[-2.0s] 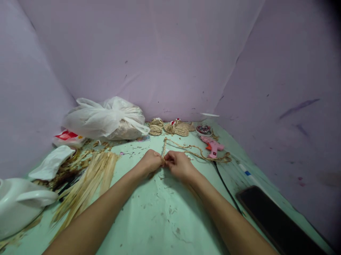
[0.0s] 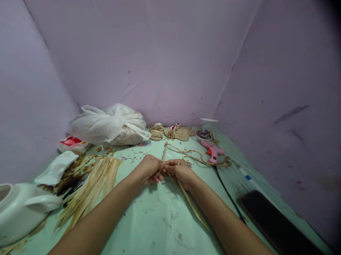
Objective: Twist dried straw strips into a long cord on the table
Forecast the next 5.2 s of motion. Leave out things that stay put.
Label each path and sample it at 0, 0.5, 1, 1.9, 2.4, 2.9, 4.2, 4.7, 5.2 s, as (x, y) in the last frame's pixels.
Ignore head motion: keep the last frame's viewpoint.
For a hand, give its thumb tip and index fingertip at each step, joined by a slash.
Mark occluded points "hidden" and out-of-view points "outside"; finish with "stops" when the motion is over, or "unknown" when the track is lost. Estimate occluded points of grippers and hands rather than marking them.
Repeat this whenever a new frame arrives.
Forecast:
flat dried straw strip: (111, 178) (111, 178) (111, 178) (111, 178) (111, 178) (111, 178) (111, 178) (112, 180) (188, 168)
left hand: (163, 165)/(165, 168) (161, 173)/(161, 174) (164, 170)/(161, 171) (160, 173)/(159, 177) (162, 167)/(163, 166) (161, 172)/(161, 175) unknown
right hand: (163, 168)/(164, 170) (170, 173)/(167, 173) (162, 189)/(159, 184) (164, 169)/(165, 172) (164, 170)/(165, 171) (169, 172)/(165, 173) (121, 167)/(122, 168) (115, 160)/(116, 161) (170, 143)/(171, 145)

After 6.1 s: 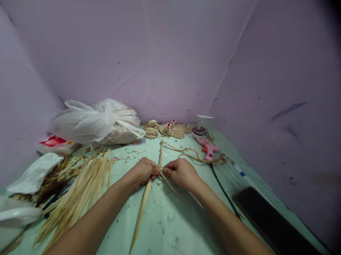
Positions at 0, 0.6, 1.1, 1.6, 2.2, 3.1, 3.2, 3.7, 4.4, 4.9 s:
flat dried straw strip: (194, 198) (190, 209) (169, 207) (153, 203) (148, 200) (139, 210) (138, 212) (135, 220) hidden hidden
left hand: (160, 172)/(157, 176) (160, 173)/(158, 178) (160, 172)/(157, 177) (161, 173)/(158, 179) (160, 173)/(159, 176) (159, 172)/(160, 179) (158, 173)/(158, 180) (158, 174)/(157, 178) (159, 166)/(159, 168) (163, 175)/(161, 179)
right hand: (165, 170)/(164, 175) (166, 175)/(164, 177) (159, 178)/(162, 177) (159, 179)/(160, 179) (162, 175)/(161, 177) (161, 169)/(162, 174) (162, 170)/(161, 173) (161, 171)/(161, 173) (163, 172)/(164, 170) (166, 174)/(164, 172)

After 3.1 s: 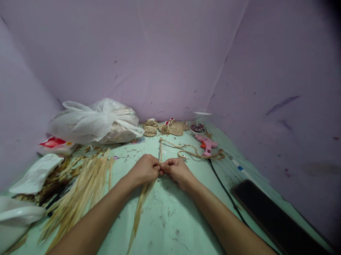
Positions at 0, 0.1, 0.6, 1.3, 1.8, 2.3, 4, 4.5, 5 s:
flat dried straw strip: (140, 205) (139, 208) (137, 215) hidden hidden hidden hidden hidden hidden
left hand: (159, 169)/(160, 176) (158, 170)/(158, 177) (158, 171)/(157, 175) (159, 163)/(159, 165) (163, 171)/(161, 175) (162, 173)/(160, 177) (171, 192)/(172, 188) (162, 168)/(164, 165) (162, 176)/(160, 177)
right hand: (161, 166)/(162, 171) (162, 167)/(161, 170) (161, 168)/(161, 169) (162, 168)/(163, 167) (166, 170)/(163, 169) (169, 176)/(167, 175) (164, 172)/(163, 173) (163, 168)/(165, 171) (171, 175)/(168, 175)

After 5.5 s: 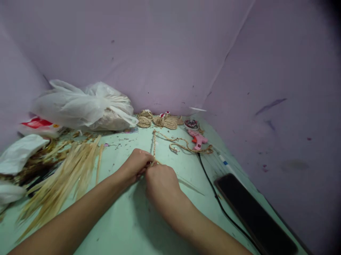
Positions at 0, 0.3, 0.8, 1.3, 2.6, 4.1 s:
left hand: (155, 162)/(152, 164) (153, 164)/(152, 166) (150, 164)/(149, 167) (160, 180)/(161, 181) unknown
right hand: (152, 180)/(148, 181) (157, 170)/(155, 173) (153, 162)/(153, 164) (153, 164)/(152, 162) (148, 179)/(148, 178) (151, 163)/(151, 164)

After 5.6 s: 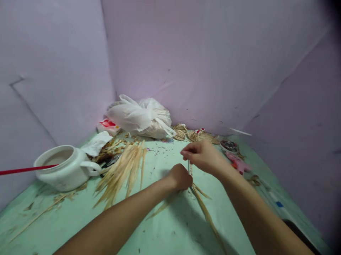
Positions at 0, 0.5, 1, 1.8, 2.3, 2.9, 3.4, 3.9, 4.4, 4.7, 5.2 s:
braided straw cord: (190, 172) hidden hidden (192, 164) (192, 164) (193, 163) (194, 164) (195, 164) (191, 164) (191, 164) (194, 160)
thin dried straw strip: (142, 170) (143, 169) (221, 176) (206, 213) (199, 211) (177, 210) (187, 212) (184, 211) (186, 215) (188, 217) hidden
right hand: (183, 156)/(182, 158) (146, 151)/(147, 152) (190, 140)/(192, 144) (197, 185)/(194, 183) (194, 184)/(193, 186) (197, 193)/(190, 192) (199, 181)/(196, 177) (193, 181)/(195, 183) (190, 179)/(194, 187) (190, 180)/(189, 183) (193, 182)/(190, 178)

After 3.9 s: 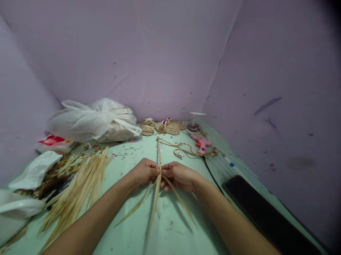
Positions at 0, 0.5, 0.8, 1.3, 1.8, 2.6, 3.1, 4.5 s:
thin dried straw strip: (153, 209) (158, 211) (160, 213) hidden hidden hidden hidden hidden
left hand: (162, 172)/(159, 176) (158, 175)/(154, 181) (154, 176)/(151, 182) (163, 176)/(160, 179) (161, 174)/(161, 178) (158, 178)/(157, 182) (162, 179)/(161, 183) unknown
right hand: (161, 175)/(162, 176) (158, 174)/(162, 180) (159, 174)/(158, 178) (161, 176)/(157, 173) (159, 174)/(159, 177) (167, 181)/(165, 182) (158, 200)/(157, 196) (159, 175)/(158, 178)

